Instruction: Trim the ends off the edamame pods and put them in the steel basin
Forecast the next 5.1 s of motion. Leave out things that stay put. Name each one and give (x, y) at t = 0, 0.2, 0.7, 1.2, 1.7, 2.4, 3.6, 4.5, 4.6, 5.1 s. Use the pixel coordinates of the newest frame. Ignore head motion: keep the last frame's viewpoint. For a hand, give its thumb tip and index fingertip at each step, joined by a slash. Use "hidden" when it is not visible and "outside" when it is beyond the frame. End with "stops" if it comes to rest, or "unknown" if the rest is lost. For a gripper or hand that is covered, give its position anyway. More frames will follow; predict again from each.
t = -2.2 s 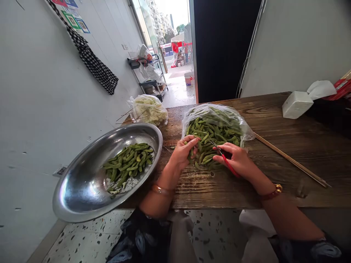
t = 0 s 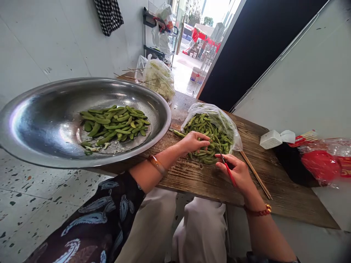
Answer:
red-handled scissors: (225, 165) (225, 167) (222, 162) (214, 154) (210, 148) (212, 145) (207, 143) (217, 140) stops
small bunch of edamame pods: (200, 140) (200, 139) (205, 145) (199, 141) (197, 138) (191, 133) (198, 135) (164, 87) (140, 96) hidden
left hand: (212, 144)/(213, 143) (212, 145)/(213, 143) (214, 150)/(213, 151) (210, 144)/(208, 147) (208, 141)/(206, 143) (200, 126)/(194, 127) (209, 137)/(207, 141) (174, 100)/(173, 96) (153, 102)/(152, 94) (201, 143)/(201, 143)
right hand: (216, 163)/(215, 157) (216, 165)/(214, 159) (212, 160)/(211, 158) (206, 152)/(206, 153) (202, 149)/(203, 148) (204, 143)/(205, 137) (200, 145)/(201, 138) (211, 139)/(212, 134) stops

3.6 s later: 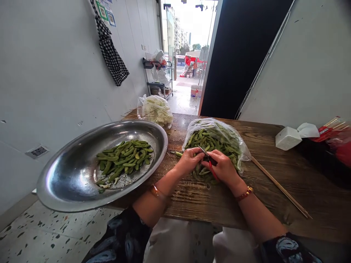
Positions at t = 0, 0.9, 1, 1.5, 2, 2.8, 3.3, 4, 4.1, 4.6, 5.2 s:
red-handled scissors: (209, 160) (219, 154) (219, 157) (220, 155) (220, 153) (211, 161) (210, 163) (207, 164) (207, 162) (212, 157) (211, 161)
small bunch of edamame pods: (197, 155) (153, 123) (137, 135) hidden hidden hidden hidden hidden hidden hidden hidden
green edamame pod: (178, 154) (178, 154) (178, 154) (183, 153) (188, 152) (196, 150) (201, 156) (199, 157) (200, 156) (191, 145) (201, 155)
left hand: (208, 154)/(208, 158) (163, 131)/(163, 127) (148, 136)/(147, 130) (199, 163)/(200, 162) (188, 157)/(187, 159) (200, 151)/(201, 153) (207, 158)/(206, 164) (203, 157)/(203, 162) (204, 157)/(204, 162) (194, 146)/(195, 147) (202, 154)/(200, 153)
right hand: (202, 163)/(202, 156) (212, 156)/(213, 149) (213, 155)/(214, 149) (213, 154)/(215, 147) (213, 152)/(215, 146) (204, 165)/(205, 157) (202, 167)/(203, 160) (201, 166)/(201, 164) (201, 165)/(202, 160) (204, 161)/(206, 152) (203, 164)/(204, 155)

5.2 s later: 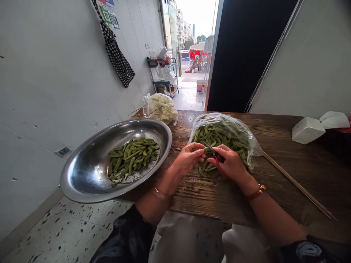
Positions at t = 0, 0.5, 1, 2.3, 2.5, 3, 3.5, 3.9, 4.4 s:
left hand: (206, 150)/(205, 149) (209, 153)/(206, 150) (208, 152)/(205, 152) (200, 161)/(202, 159) (198, 162)/(201, 161) (207, 151)/(206, 150) (212, 157)/(211, 156) (209, 157)/(208, 159) (208, 156)/(205, 158)
right hand: (208, 160)/(209, 150) (207, 162)/(209, 152) (207, 161)/(209, 155) (212, 156)/(213, 149) (213, 156)/(213, 149) (209, 161)/(210, 151) (206, 164)/(207, 156) (206, 164)/(206, 160) (206, 165)/(206, 161)

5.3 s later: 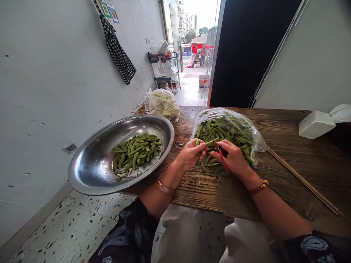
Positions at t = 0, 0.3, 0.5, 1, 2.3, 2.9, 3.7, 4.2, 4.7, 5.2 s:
green edamame pod: (207, 145) (206, 143) (205, 144) (200, 144) hidden hidden hidden hidden hidden hidden
left hand: (208, 144)/(204, 145) (207, 143)/(203, 145) (206, 141)/(201, 143) (203, 139)/(199, 144) (209, 151)/(206, 152) (209, 149)/(206, 148) (215, 150)/(213, 152) (211, 149)/(209, 151) (212, 149)/(207, 149) (215, 149)/(210, 150)
right hand: (210, 153)/(212, 147) (210, 154)/(212, 148) (210, 155)/(212, 151) (208, 159)/(209, 154) (214, 151)/(215, 145) (213, 152)/(215, 143) (209, 158)/(209, 151) (208, 159)/(209, 155) stops

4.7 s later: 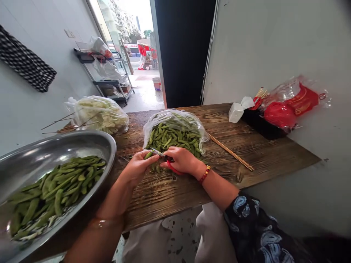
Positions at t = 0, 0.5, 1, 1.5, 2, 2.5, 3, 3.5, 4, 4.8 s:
green edamame pod: (150, 155) (153, 155) (147, 154) (152, 155) (157, 155) (149, 155) (149, 160) hidden hidden hidden
left hand: (161, 157)/(159, 158) (164, 157)/(161, 158) (150, 151)/(148, 153) (152, 153)/(150, 154) (159, 155)/(156, 158) (154, 152)/(152, 155) (158, 162)/(158, 164) (160, 171)/(158, 172) (154, 155)/(154, 153) (161, 159)/(160, 160)
right hand: (161, 167)/(165, 161) (160, 165)/(166, 160) (161, 164)/(163, 154) (160, 164)/(162, 153) (160, 165)/(163, 155) (160, 165)/(163, 158) (164, 158)/(166, 151) (164, 158)/(166, 151) (162, 163)/(163, 152) (160, 167)/(163, 161)

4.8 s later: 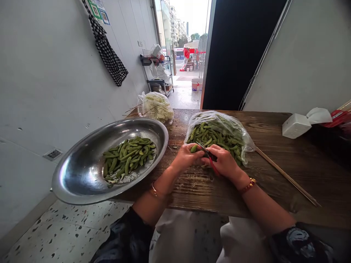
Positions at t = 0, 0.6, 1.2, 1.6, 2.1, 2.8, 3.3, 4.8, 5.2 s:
red-handled scissors: (210, 156) (211, 155) (210, 156) (211, 156) (219, 150) (219, 149) (219, 149) (210, 156) (210, 156)
green edamame pod: hidden hidden hidden hidden hidden (199, 153) (197, 151) (195, 144) (194, 144)
left hand: (208, 153)/(203, 154) (200, 146)/(197, 146) (205, 150)/(201, 151) (201, 145)/(198, 148) (210, 163)/(208, 163) (203, 155)/(202, 156) (203, 155)/(201, 156) (197, 143)/(201, 140) (196, 143)/(199, 140)
right hand: (201, 160)/(203, 155) (203, 157)/(205, 149) (202, 160)/(203, 153) (204, 157)/(204, 150) (210, 150)/(211, 143) (210, 149)/(212, 143) (210, 150)/(211, 143) (203, 161)/(203, 155) (202, 161)/(203, 155)

